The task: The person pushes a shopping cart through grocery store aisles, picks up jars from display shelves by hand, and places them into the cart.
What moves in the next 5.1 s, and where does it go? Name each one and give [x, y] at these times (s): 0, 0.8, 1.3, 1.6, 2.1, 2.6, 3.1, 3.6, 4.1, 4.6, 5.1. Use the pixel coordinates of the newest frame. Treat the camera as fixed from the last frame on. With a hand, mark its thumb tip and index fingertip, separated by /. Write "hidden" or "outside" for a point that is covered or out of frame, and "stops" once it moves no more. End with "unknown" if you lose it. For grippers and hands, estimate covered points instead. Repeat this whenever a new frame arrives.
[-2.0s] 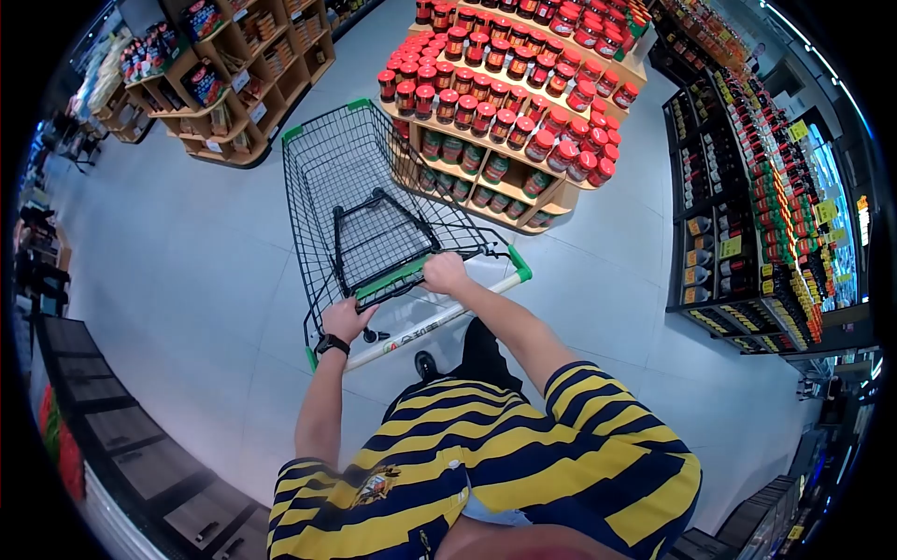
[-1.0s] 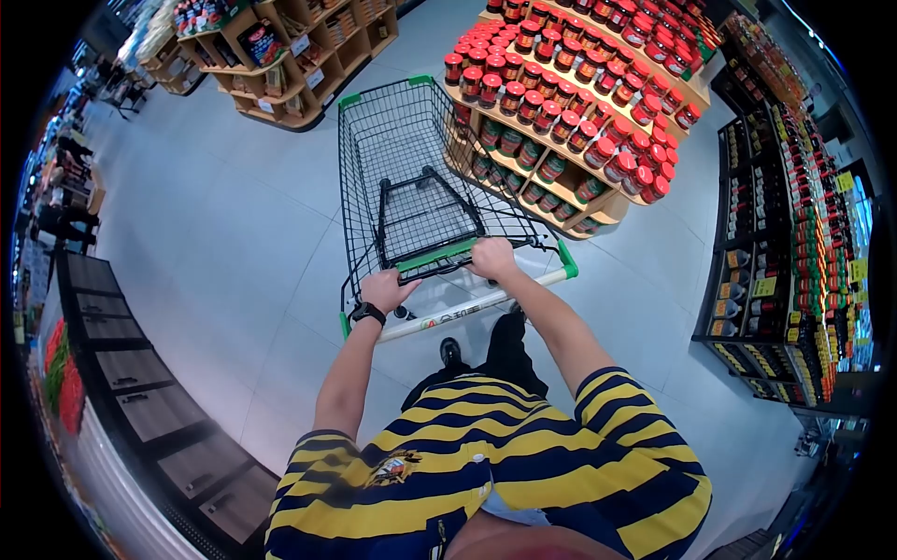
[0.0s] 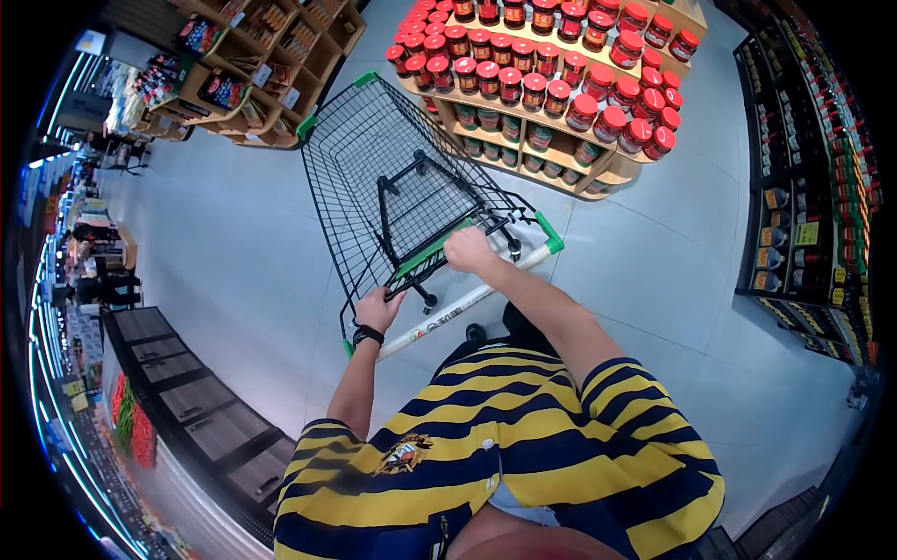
wire shopping cart with green trim: [409, 203] [415, 199] [381, 200] [366, 205] [357, 204] [356, 198] [353, 201] [351, 208] [360, 217] [371, 216] [384, 214]
left hand: [404, 293]/[387, 294] [406, 286]/[390, 288] [383, 280]/[367, 283] [368, 280]/[353, 281] [365, 286]/[352, 287] [366, 276]/[353, 281] [365, 276]/[352, 281] [369, 279]/[354, 284] [365, 285]/[345, 282] [351, 268]/[330, 265] [348, 264]/[325, 262]
right hand: [453, 256]/[458, 255] [455, 245]/[458, 247] [431, 257]/[441, 247] [413, 259]/[427, 251] [408, 262]/[423, 250] [408, 249]/[420, 237] [406, 250]/[421, 236] [407, 252]/[415, 234] [415, 266]/[398, 233] [415, 271]/[391, 239] unknown

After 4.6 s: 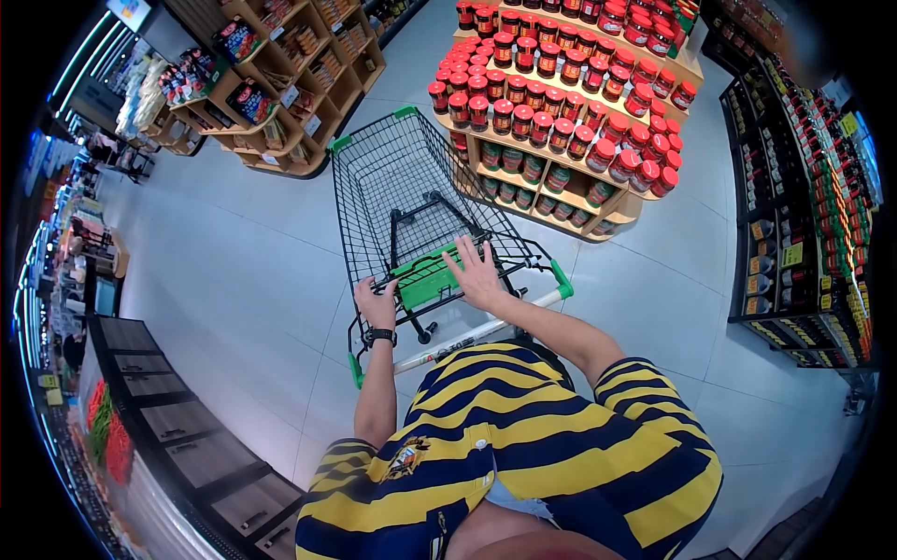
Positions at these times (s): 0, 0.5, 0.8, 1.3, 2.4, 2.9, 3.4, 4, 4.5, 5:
wire shopping cart with green trim: [423, 231] [434, 231] [434, 229] [433, 229] [443, 221] [440, 222] [436, 223] [432, 226] [422, 226] [413, 230]
left hand: [395, 282]/[373, 278] [394, 277]/[369, 274] [394, 275]/[370, 273] [388, 263]/[365, 261] [409, 260]/[390, 254] [419, 282]/[397, 273] [426, 293]/[398, 274] [438, 321]/[416, 314] [426, 308]/[411, 310] [409, 300]/[399, 302]

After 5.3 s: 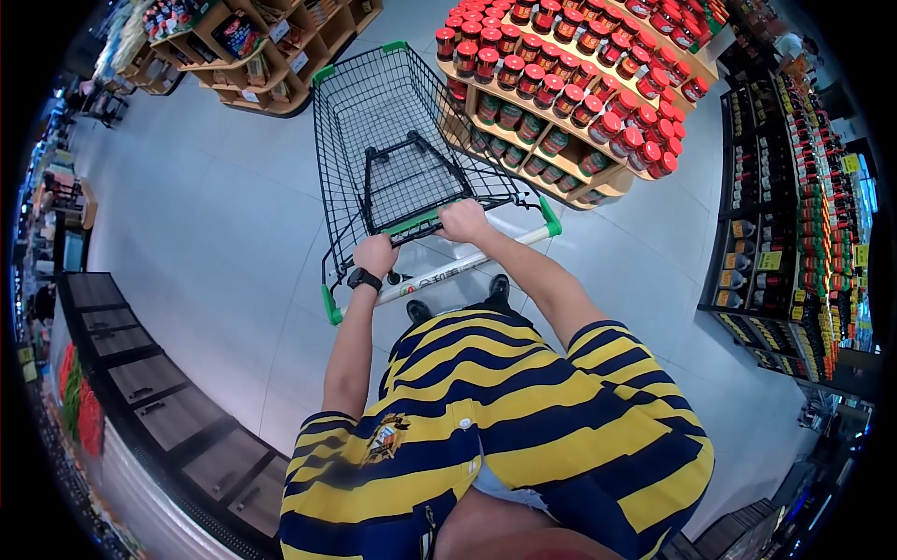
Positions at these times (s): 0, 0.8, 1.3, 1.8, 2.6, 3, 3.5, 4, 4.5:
wire shopping cart with green trim: [409, 171] [419, 173] [423, 174] [428, 176] [398, 176] [376, 188] [372, 196] [389, 204] [396, 230]
left hand: [397, 243]/[387, 247] [404, 239]/[393, 241] [410, 240]/[403, 239] [415, 246]/[407, 244] [420, 253]/[416, 259] [408, 259]/[405, 263] [389, 264]/[385, 267] [407, 282]/[393, 284] [419, 314]/[401, 310]
right hand: [437, 234]/[449, 221] [445, 225]/[454, 217] [455, 225]/[464, 216] [461, 230]/[469, 220] [468, 232]/[472, 222] [457, 239]/[462, 230] [437, 244]/[446, 236] [441, 259]/[450, 246] [451, 283]/[459, 272]

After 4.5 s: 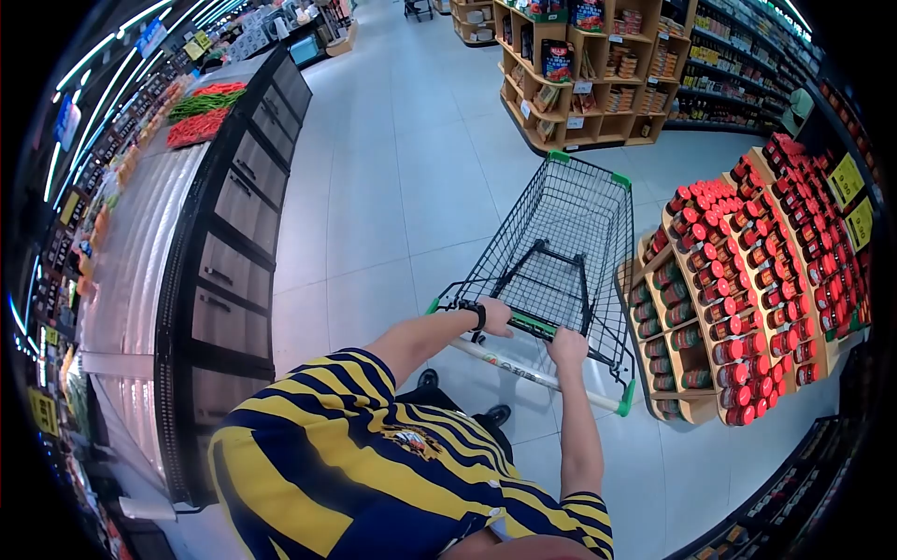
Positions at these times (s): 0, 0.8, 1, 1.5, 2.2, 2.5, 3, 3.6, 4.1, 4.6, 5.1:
wire shopping cart with green trim: [554, 273] [517, 310] [517, 314] [541, 333] [589, 333] [598, 333] [607, 339] [625, 342] [640, 346] [651, 350] [659, 352]
left hand: [508, 336]/[499, 323] [460, 358]/[458, 344] [449, 360]/[449, 346] [444, 351]/[444, 337] [503, 311]/[504, 298] [522, 304]/[522, 289] [559, 276]/[560, 273] [604, 276]/[610, 270] [629, 280]/[630, 277] [650, 282]/[645, 284] [661, 287]/[657, 286]
right hand: [547, 341]/[558, 341] [497, 378]/[507, 378] [483, 387]/[493, 386] [465, 388]/[473, 392] [498, 354]/[509, 355] [511, 341]/[521, 344] [528, 313]/[536, 317] [572, 292]/[579, 298] [595, 298]/[600, 302] [612, 298]/[611, 305] [622, 301]/[622, 306]

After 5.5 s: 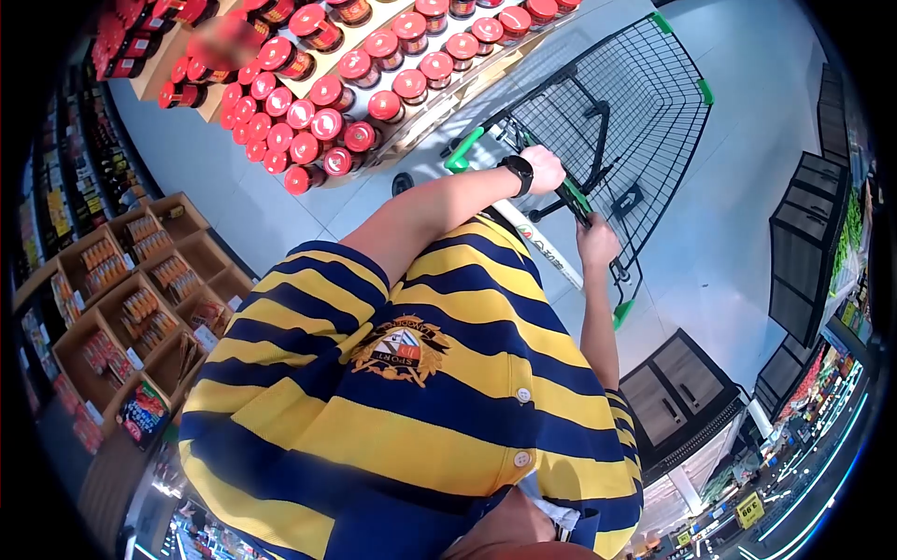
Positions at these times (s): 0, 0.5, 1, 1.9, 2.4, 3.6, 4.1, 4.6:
wire shopping cart with green trim: [603, 146] [607, 135] [608, 133] [611, 132] [633, 135] stops
red-lidded chili sauce jar: [461, 50] [461, 50] [461, 50] [443, 53] [455, 53] [599, 86] [615, 104] [610, 104]
left hand: [549, 180]/[543, 180] [562, 153]/[556, 153] [568, 127]/[565, 112] [459, 71]/[449, 49] [460, 66]/[453, 45] [618, 43]/[622, 73] [639, 65]/[631, 92] [634, 64]/[626, 92]
right hand: [583, 221]/[589, 220] [594, 200]/[600, 196] [589, 194]/[600, 193] [601, 182]/[609, 165] [479, 71]/[482, 44] [645, 95]/[578, 64] [658, 118]/[599, 84] [654, 116]/[597, 84]

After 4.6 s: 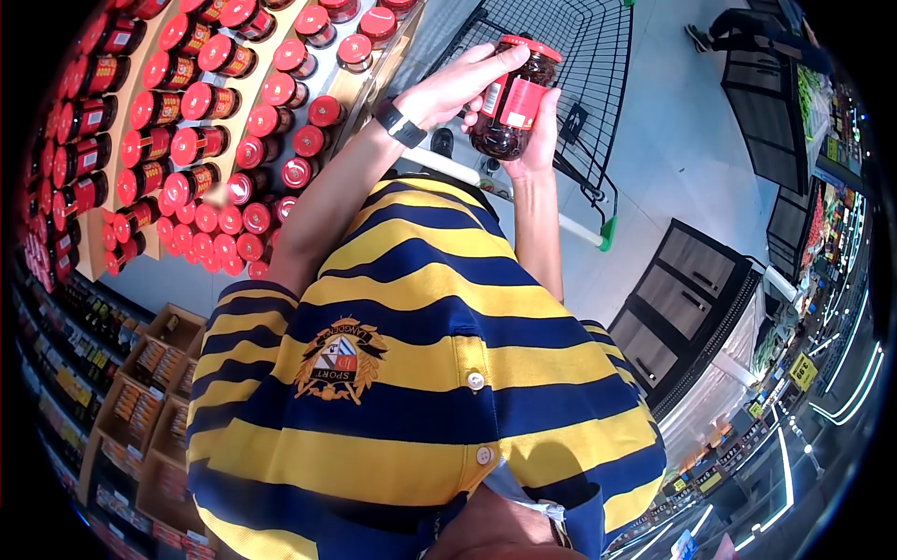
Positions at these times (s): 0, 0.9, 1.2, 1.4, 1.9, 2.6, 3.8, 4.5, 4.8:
red-lidded chili sauce jar: [513, 98] [589, 47] [577, 30] [584, 39] [607, 50] [602, 59] [473, 48] stops
left hand: [523, 47]/[526, 74] [578, 96]/[555, 39] [564, 78]/[560, 26] [557, 86]/[573, 31] [577, 83]/[583, 17] [568, 88]/[582, 51] [471, 61]/[461, 55] [462, 64]/[449, 60] [506, 74]/[490, 72]
right hand: [566, 89]/[491, 80] [610, 87]/[572, 42] [552, 61]/[565, 39] [561, 53]/[554, 25] [543, 68]/[594, 36] [564, 83]/[593, 47] [466, 63]/[471, 48] [455, 67]/[464, 50] [485, 90]/[482, 87]

